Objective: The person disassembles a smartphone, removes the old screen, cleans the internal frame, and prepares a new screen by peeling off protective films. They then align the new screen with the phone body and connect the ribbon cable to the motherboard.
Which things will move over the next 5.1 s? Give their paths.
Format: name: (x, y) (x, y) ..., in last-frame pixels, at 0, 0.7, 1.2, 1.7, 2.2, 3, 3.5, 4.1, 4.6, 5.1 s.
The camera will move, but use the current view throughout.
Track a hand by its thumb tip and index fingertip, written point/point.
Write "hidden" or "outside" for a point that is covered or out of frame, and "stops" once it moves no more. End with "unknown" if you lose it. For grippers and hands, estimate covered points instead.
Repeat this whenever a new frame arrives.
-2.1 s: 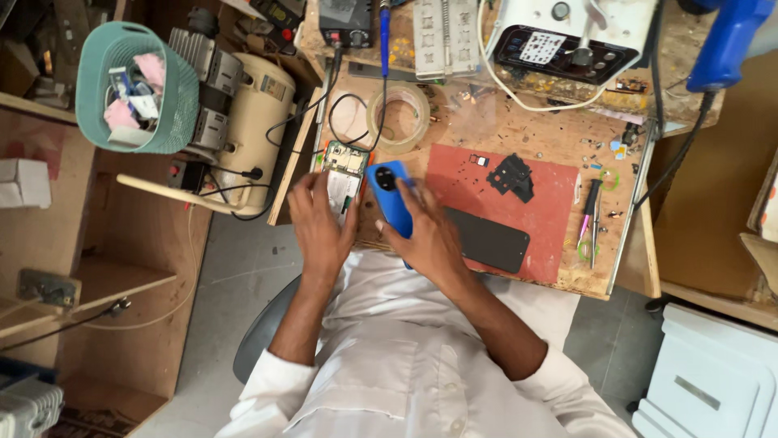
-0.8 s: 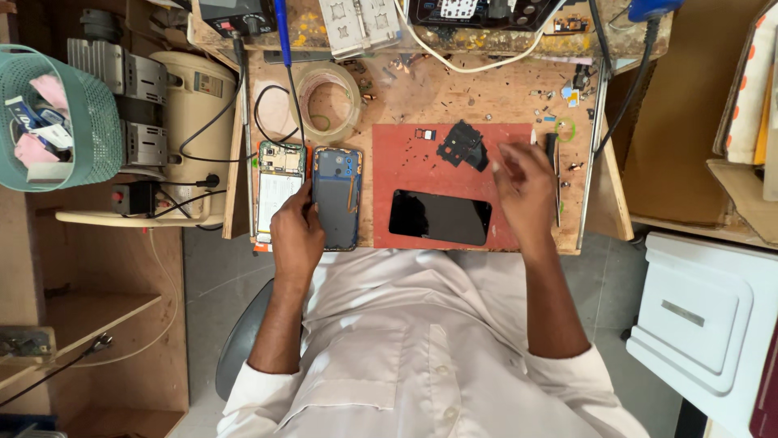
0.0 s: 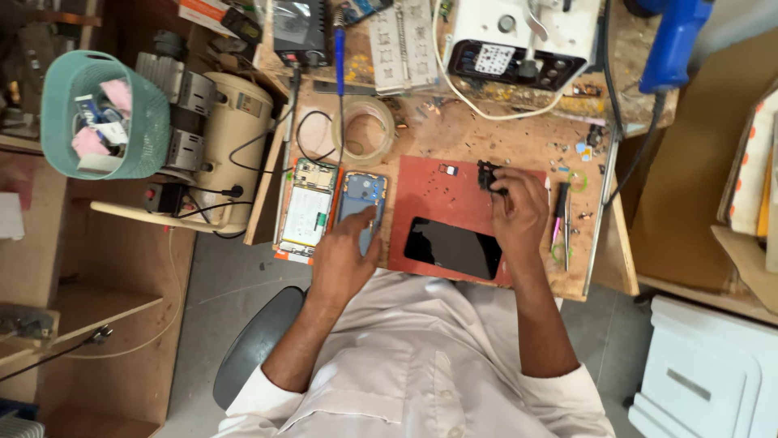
black plastic motherboard cover: (491, 178) (534, 216) (480, 187) (486, 192) (488, 183) (490, 188) hidden hidden (472, 183) (486, 183)
left hand: (378, 233)/(371, 207) (370, 243)/(370, 221) (336, 254)/(332, 230) (332, 259)/(332, 238) (328, 271)/(328, 251) (336, 278)/(336, 256) (333, 280)/(331, 253) (329, 277)/(328, 252) (334, 288)/(336, 268) (344, 275)/(345, 254)
right hand: (498, 194)/(498, 187) (516, 234)/(528, 218) (467, 208)/(472, 188) (474, 213)/(476, 192) (476, 203)/(481, 189) (461, 194)/(469, 174) unknown

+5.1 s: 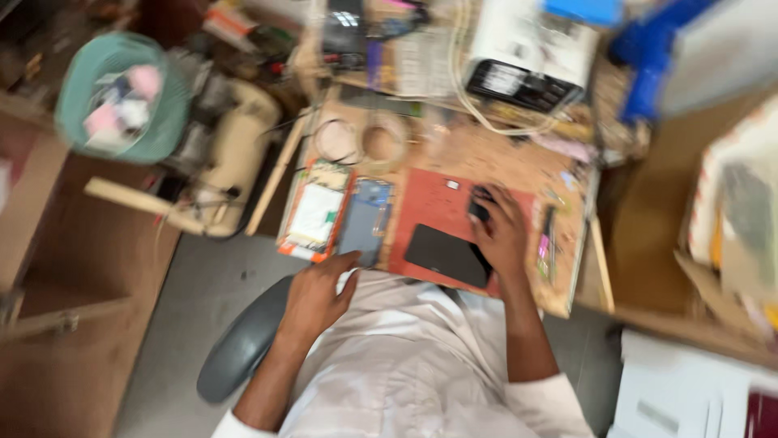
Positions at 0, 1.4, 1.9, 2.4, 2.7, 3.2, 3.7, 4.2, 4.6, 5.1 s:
black plastic motherboard cover: (481, 203) (481, 187) (479, 186) (479, 186) (479, 186) (476, 196) (447, 240) hidden hidden hidden
yellow padded envelope: hidden outside (769, 300) (573, 254) (407, 216) (385, 228) (405, 230) (396, 232) (394, 247) (398, 236)
left hand: (357, 273)/(359, 254) (377, 292)/(400, 257) (388, 287)/(398, 258) (442, 286)/(450, 236) (400, 240)/(421, 188) (406, 257)/(388, 199) (421, 245)/(399, 199) (418, 248)/(386, 205) (408, 258)/(393, 220) (412, 253)/(391, 203)
right hand: (474, 219)/(479, 201) (479, 199)/(490, 180) outside unknown

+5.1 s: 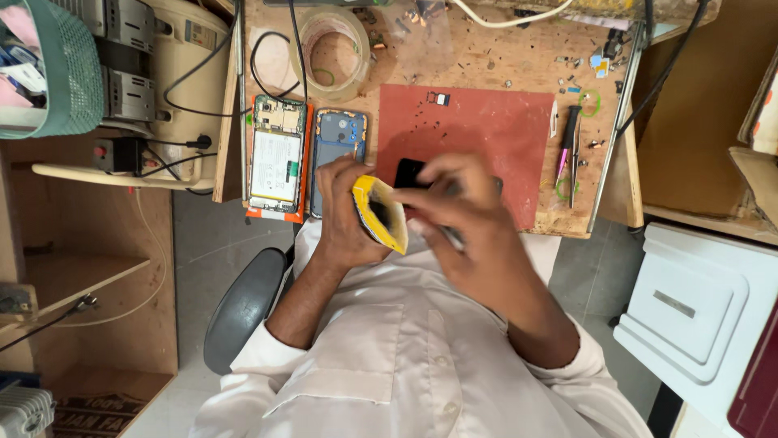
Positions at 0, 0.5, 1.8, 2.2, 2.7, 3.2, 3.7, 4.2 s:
yellow padded envelope: (381, 214) (355, 219) (362, 214) (365, 214) (369, 216) (394, 214) (373, 211) (372, 210)
left hand: (407, 216)/(368, 166) (395, 215)/(350, 166) (398, 205)/(352, 164) (400, 208)/(357, 163) (402, 210)/(362, 164) (419, 208)/(392, 163) (404, 205)/(365, 159) (401, 207)/(365, 161)
right hand: (412, 223)/(394, 197) (457, 102)/(459, 87) (466, 127)/(466, 111) (450, 133)/(438, 122) (453, 127)/(450, 126) (411, 209)/(394, 200) (445, 128)/(445, 116) (431, 125)/(435, 127)

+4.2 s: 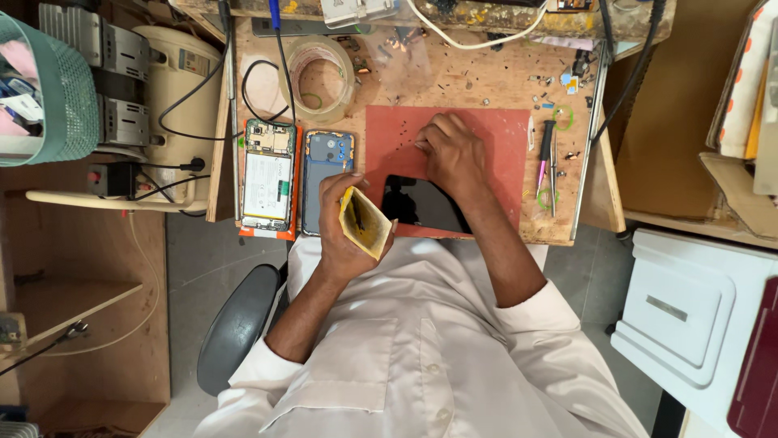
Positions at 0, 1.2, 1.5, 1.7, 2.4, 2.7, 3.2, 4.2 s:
right hand: (422, 141)/(426, 144) (454, 133)/(450, 121) (430, 142)/(432, 135) (425, 137)/(425, 136) (390, 225)/(386, 219) (376, 233)/(370, 226) (433, 112)/(428, 101) (409, 137)/(411, 137)

